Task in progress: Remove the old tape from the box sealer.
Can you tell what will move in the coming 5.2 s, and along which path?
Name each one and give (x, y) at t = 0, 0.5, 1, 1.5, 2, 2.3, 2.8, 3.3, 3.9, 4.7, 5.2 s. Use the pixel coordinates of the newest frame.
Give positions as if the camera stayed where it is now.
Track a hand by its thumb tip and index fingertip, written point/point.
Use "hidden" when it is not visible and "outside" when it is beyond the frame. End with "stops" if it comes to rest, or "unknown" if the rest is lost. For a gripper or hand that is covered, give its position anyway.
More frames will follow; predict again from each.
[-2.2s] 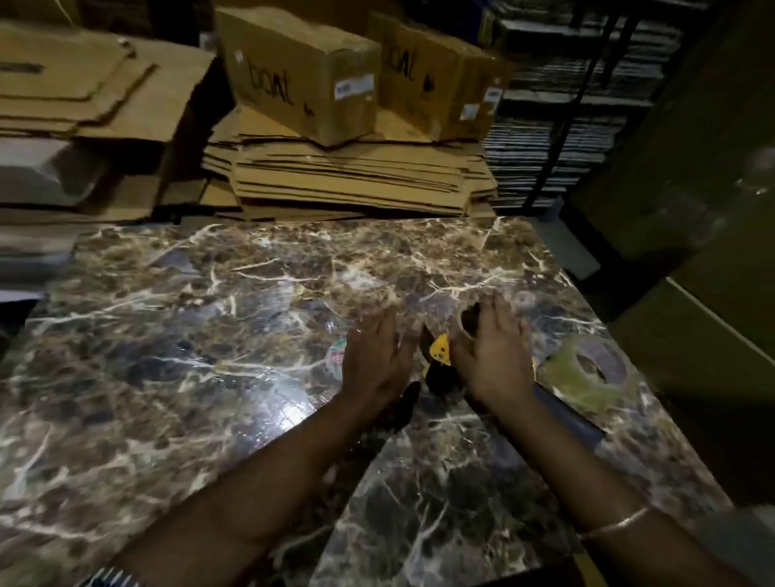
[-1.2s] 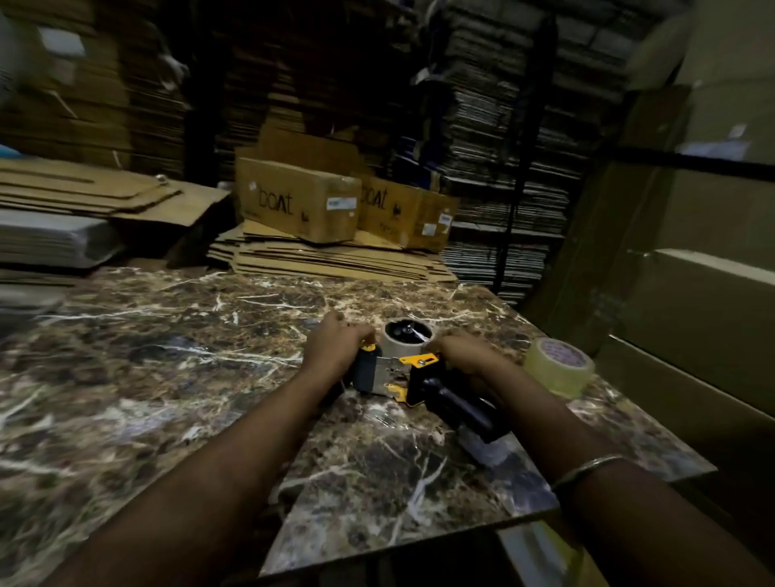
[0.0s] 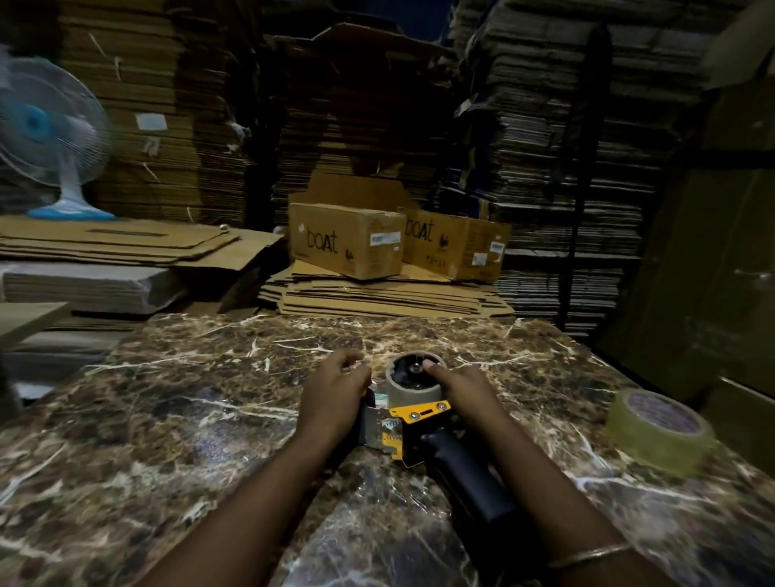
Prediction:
yellow and black tape dispenser: (420, 427) (406, 433) (398, 439) (397, 437) (398, 437) (400, 439) (395, 444) stops
thin, nearly used-up tape roll: (414, 379) (403, 365) (387, 361) (389, 360) (390, 360) (390, 364) (381, 387) (376, 386) (375, 387) (375, 375) (394, 354)
left hand: (366, 363)/(370, 360) (376, 343)/(380, 348) (376, 345)/(380, 348) (377, 353)/(378, 354) (381, 350)/(373, 360) (381, 353)/(360, 377) (374, 371)/(345, 379) (377, 382)/(345, 376) (363, 379)/(351, 380) (369, 361)/(348, 364) (353, 328)/(361, 345)
right hand: (425, 363)/(427, 389) (411, 341)/(411, 350) (397, 336)/(394, 325) (393, 350)/(400, 338) (396, 353)/(409, 346) (393, 360)/(404, 365) (387, 369)/(407, 391) (378, 378)/(400, 388) (380, 382)/(406, 381) (380, 372)/(404, 377) (412, 337)/(421, 352)

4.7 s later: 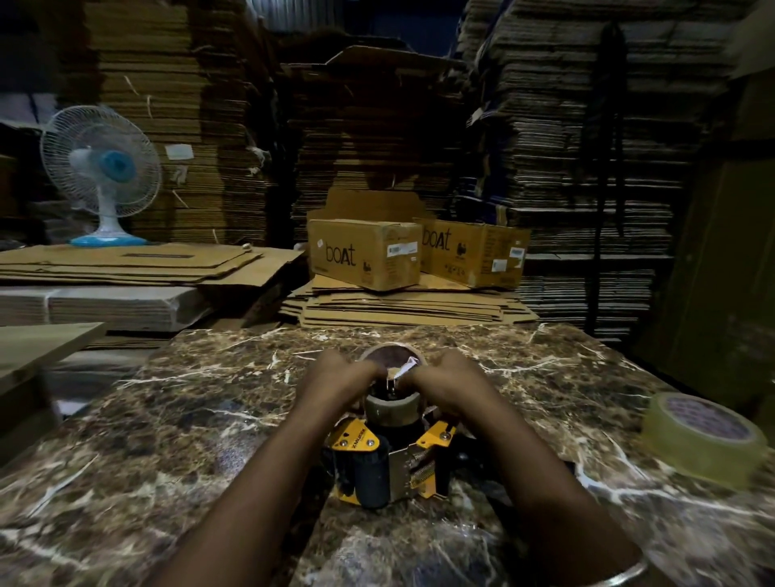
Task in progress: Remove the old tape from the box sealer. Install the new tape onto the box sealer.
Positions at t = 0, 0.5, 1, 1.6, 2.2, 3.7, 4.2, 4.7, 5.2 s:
yellow and black tape dispenser: (409, 460) (413, 458) (419, 458) (416, 460) (423, 461) (421, 485) (417, 480) (413, 474) (413, 474)
thin, nearly used-up tape roll: (392, 384) (411, 362) (442, 361) (434, 372) (439, 365) stops
full yellowish tape roll: (702, 437) (702, 437) (702, 437) (702, 437) (702, 437) (706, 431) (574, 372) (416, 330) (402, 339)
left hand: (386, 369)/(365, 373) (368, 335)/(376, 353) (388, 371)/(371, 381) (380, 360)/(374, 386) (378, 360)/(353, 381) (442, 388)/(426, 363) (421, 368)/(408, 358) (394, 341)/(390, 346) (391, 360)/(377, 346)
right hand: (397, 380)/(422, 385) (428, 343)/(438, 359) (462, 350)/(465, 359) (449, 367)/(457, 372) (461, 463)/(454, 435) (672, 443)/(695, 422) (570, 407)/(585, 385) (449, 373)/(444, 350) (435, 375)/(432, 345)

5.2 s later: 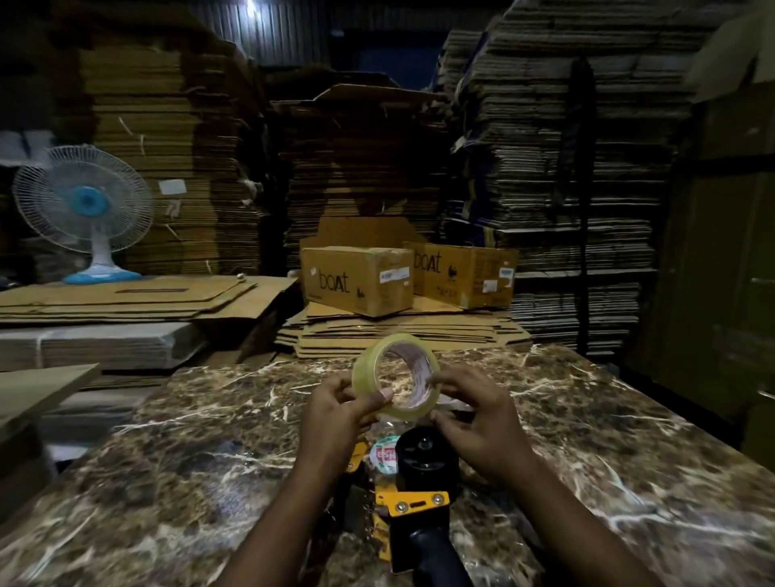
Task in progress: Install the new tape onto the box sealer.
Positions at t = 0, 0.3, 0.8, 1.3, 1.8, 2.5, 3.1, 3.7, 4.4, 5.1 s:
full yellowish tape roll: (397, 376) (419, 374) (449, 388) (449, 398) (446, 398) (437, 417) (423, 426) (420, 435) (417, 438) (428, 442)
left hand: (387, 397)/(374, 382) (410, 403)/(394, 390) (399, 422)/(393, 344) (414, 420)/(412, 378) (435, 430)/(415, 409) (395, 423)/(396, 419) (363, 429)/(365, 427) (347, 435)/(358, 418) (422, 430)/(392, 390) (437, 434)/(411, 393)
right hand: (431, 409)/(427, 380) (437, 373)/(438, 352) (467, 355)/(455, 353) (470, 363)/(469, 354) (468, 369)/(478, 363) (447, 378)/(440, 397) (448, 387)/(446, 415) (438, 399)/(429, 390) (440, 397)/(427, 385) (454, 407)/(438, 395)

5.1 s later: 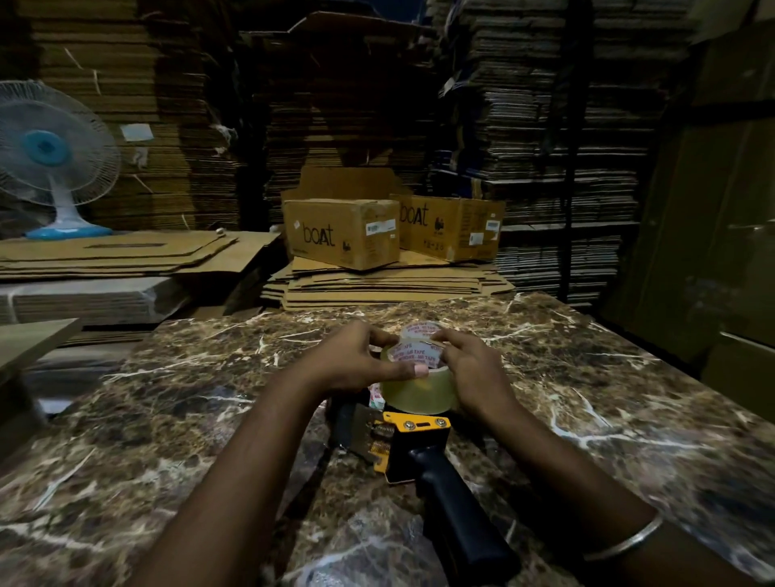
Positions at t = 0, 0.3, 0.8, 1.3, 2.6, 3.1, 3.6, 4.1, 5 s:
yellow and black tape dispenser: (413, 438) (413, 438) (413, 438) (404, 441) (411, 408) stops
full yellowish tape roll: (417, 376) (414, 378) (416, 378) (408, 378) (390, 348) (389, 347) (391, 348) (392, 345) (397, 344)
left hand: (426, 368)/(400, 334) (420, 369)/(396, 336) (419, 373)/(403, 336) (406, 375)/(385, 334) (381, 313)/(392, 314) (380, 313)/(390, 318) (386, 320)/(390, 324) (387, 327)/(394, 325) (374, 354)/(376, 347)
right hand: (442, 346)/(426, 336) (443, 348)/(424, 337) (446, 349)/(430, 350) (417, 348)/(420, 369) (397, 314)/(386, 312) (401, 306)/(398, 321) (409, 328)/(396, 314) (410, 328)/(405, 315) (413, 330)/(409, 332)

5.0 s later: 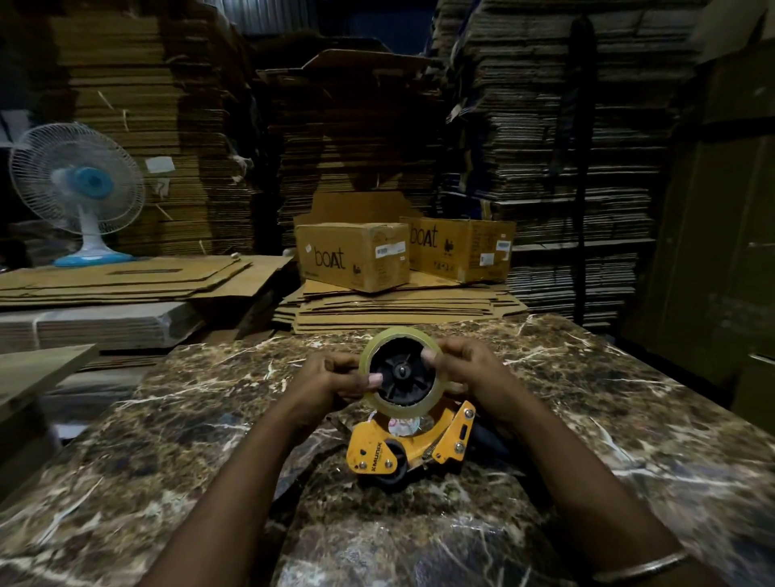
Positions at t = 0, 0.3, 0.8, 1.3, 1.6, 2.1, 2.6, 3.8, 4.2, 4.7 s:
yellow and black tape dispenser: (421, 445) (427, 446) (439, 447) (449, 436) (446, 450) (425, 449) (425, 448) (413, 440) stops
full yellowish tape roll: (403, 372) (409, 372) (425, 378) (436, 385) (455, 409) (460, 418) (459, 417) (453, 414) stops
left hand: (380, 382)/(382, 375) (380, 381)/(389, 374) (389, 371)/(390, 365) (390, 398)/(368, 422) (395, 384)/(373, 404) (389, 371)/(381, 380) (382, 429)/(397, 411) (380, 399)/(381, 407) (409, 403)/(409, 391) (420, 410)/(416, 394)
right hand: (419, 358)/(415, 359) (422, 341)/(416, 359) (436, 347)/(437, 366) (456, 374)/(461, 388) (474, 405)/(475, 411) (471, 385)/(484, 381) (448, 421)/(430, 377) (437, 421)/(434, 375) stops

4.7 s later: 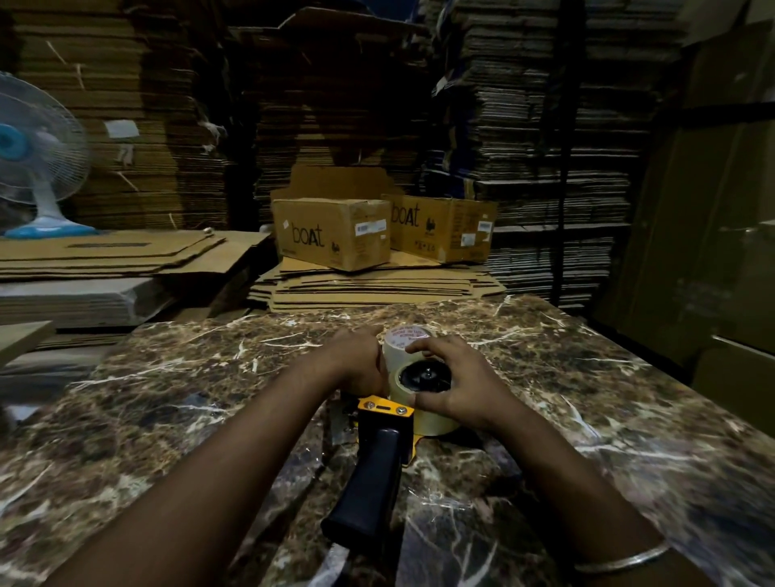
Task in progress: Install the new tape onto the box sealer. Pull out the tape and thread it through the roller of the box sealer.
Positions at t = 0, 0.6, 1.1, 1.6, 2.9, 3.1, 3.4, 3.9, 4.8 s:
yellow and black tape dispenser: (386, 420) (381, 420) (370, 426) (368, 428) (355, 439) (352, 440) (352, 447) (355, 445) (348, 438)
full yellowish tape roll: (426, 392) (413, 388) (396, 389) (383, 385) (368, 393) (360, 392) hidden hidden hidden
left hand: (394, 390)/(390, 373) (373, 399)/(376, 400) (356, 405)/(370, 405) (358, 414)/(364, 404) (294, 431)/(295, 430) (296, 429)/(297, 431) (294, 436)/(293, 437) (265, 431)/(262, 439) (258, 440)/(268, 419)
right hand: (406, 401)/(407, 351) (396, 395)/(402, 352) (373, 391)/(375, 342) (351, 421)/(369, 355) (335, 420)/(357, 386) (324, 431)/(329, 361) (300, 436)/(297, 348) (311, 429)/(307, 352) (270, 398)/(274, 403)

